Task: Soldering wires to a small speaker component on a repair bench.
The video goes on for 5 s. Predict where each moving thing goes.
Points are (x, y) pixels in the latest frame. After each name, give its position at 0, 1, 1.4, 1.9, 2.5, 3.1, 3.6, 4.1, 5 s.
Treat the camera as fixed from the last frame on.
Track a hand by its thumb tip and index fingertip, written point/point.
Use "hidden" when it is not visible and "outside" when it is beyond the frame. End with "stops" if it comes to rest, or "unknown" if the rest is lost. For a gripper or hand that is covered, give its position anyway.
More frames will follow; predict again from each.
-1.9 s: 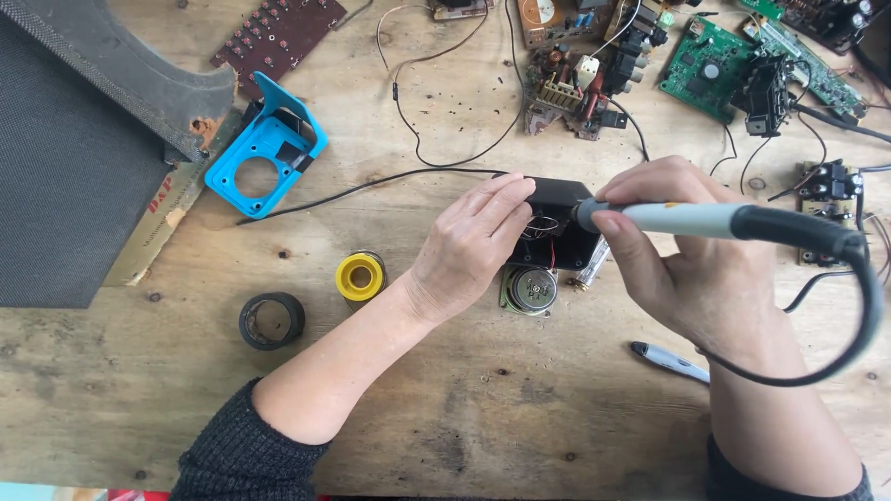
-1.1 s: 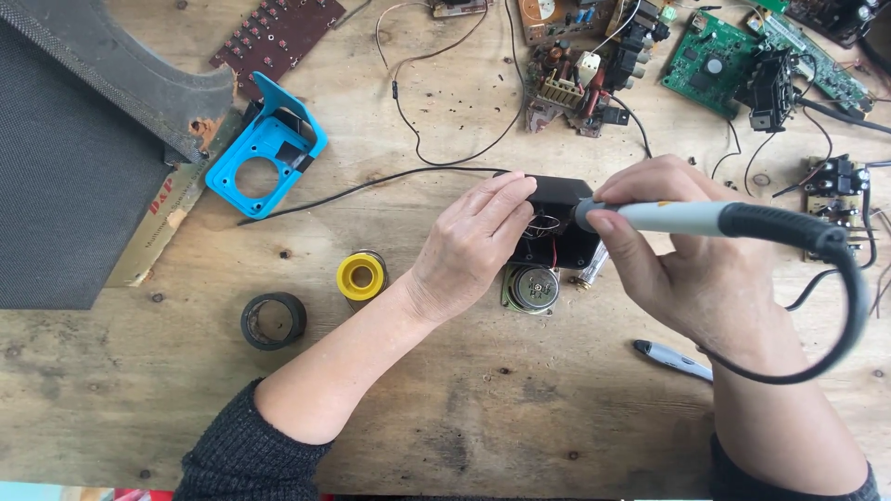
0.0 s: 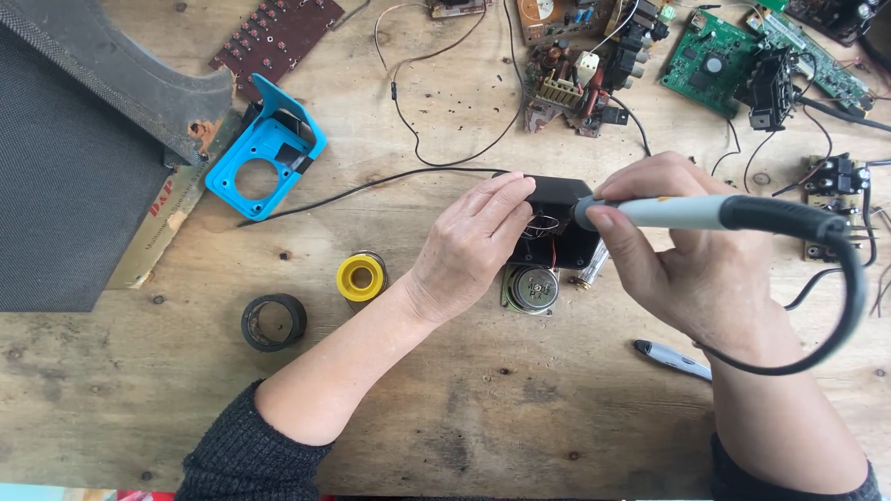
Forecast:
white and grey soldering iron: (677, 212) (670, 219) (666, 226) (654, 225) (656, 227) (650, 225) (694, 226) (669, 220) (660, 222)
right hand: (595, 206)/(607, 199) (586, 209)/(606, 202) (587, 212)/(606, 202) (575, 211)/(599, 204) (577, 211)/(602, 204) (572, 210)/(597, 202) (602, 207)/(623, 199) (591, 206)/(612, 199) (580, 205)/(604, 202)

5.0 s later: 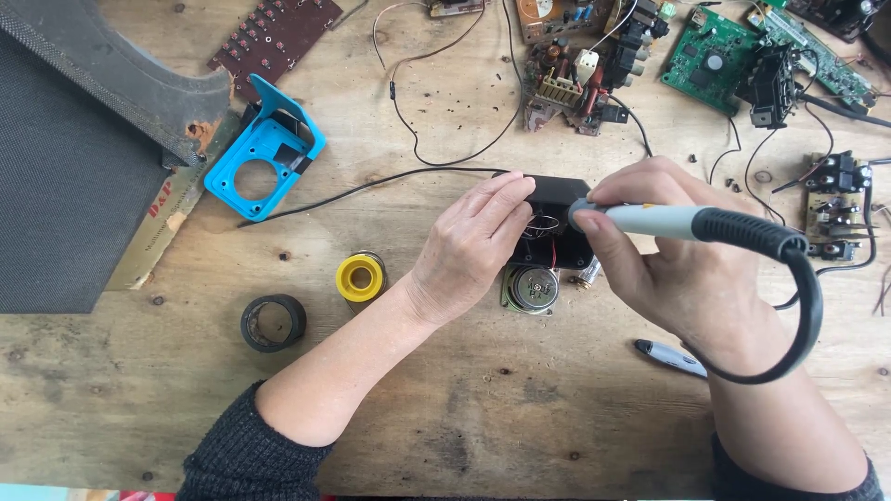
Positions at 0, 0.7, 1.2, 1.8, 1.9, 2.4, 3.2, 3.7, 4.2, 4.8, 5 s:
white and grey soldering iron: (660, 221) (667, 235) (656, 242) (660, 243) (653, 244) (652, 234) (648, 238) stops
right hand: (579, 204)/(603, 201) (581, 219)/(609, 207) (571, 224)/(599, 208) (579, 218)/(600, 210) (568, 226)/(592, 214) (573, 216)/(599, 204) (568, 219)/(595, 207) stops

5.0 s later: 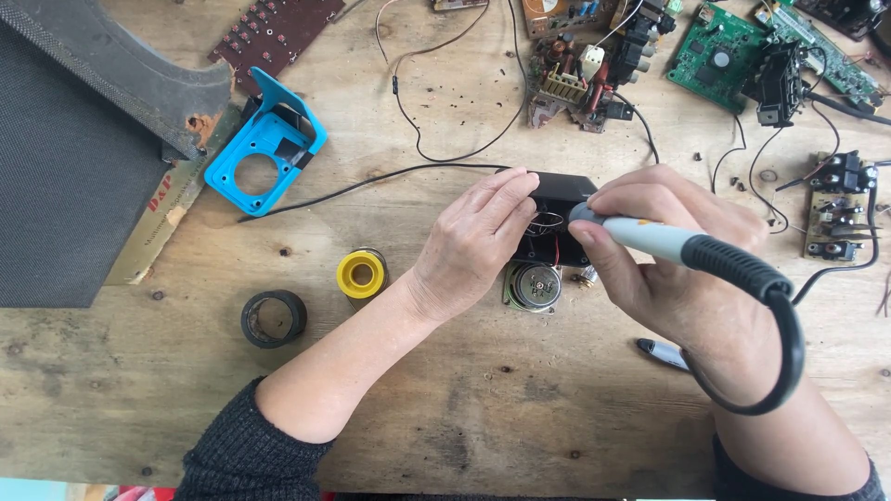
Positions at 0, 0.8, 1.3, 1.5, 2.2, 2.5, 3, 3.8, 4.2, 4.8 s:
white and grey soldering iron: (653, 238) (666, 239) (651, 241) (648, 239) (648, 238) (644, 236) (682, 236) (645, 232) (651, 237) (652, 238)

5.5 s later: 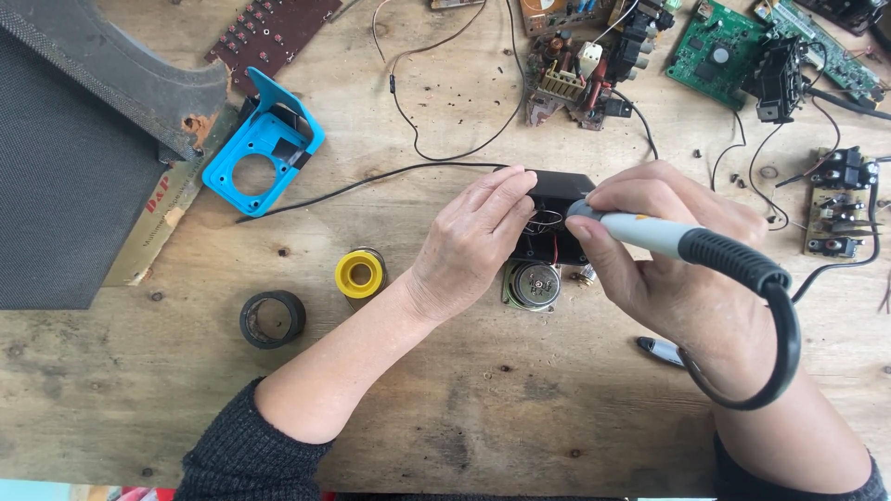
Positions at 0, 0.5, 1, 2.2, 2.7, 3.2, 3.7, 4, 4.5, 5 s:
white and grey soldering iron: (651, 234) (647, 234) (670, 228) (657, 231) (660, 224) (653, 230) stops

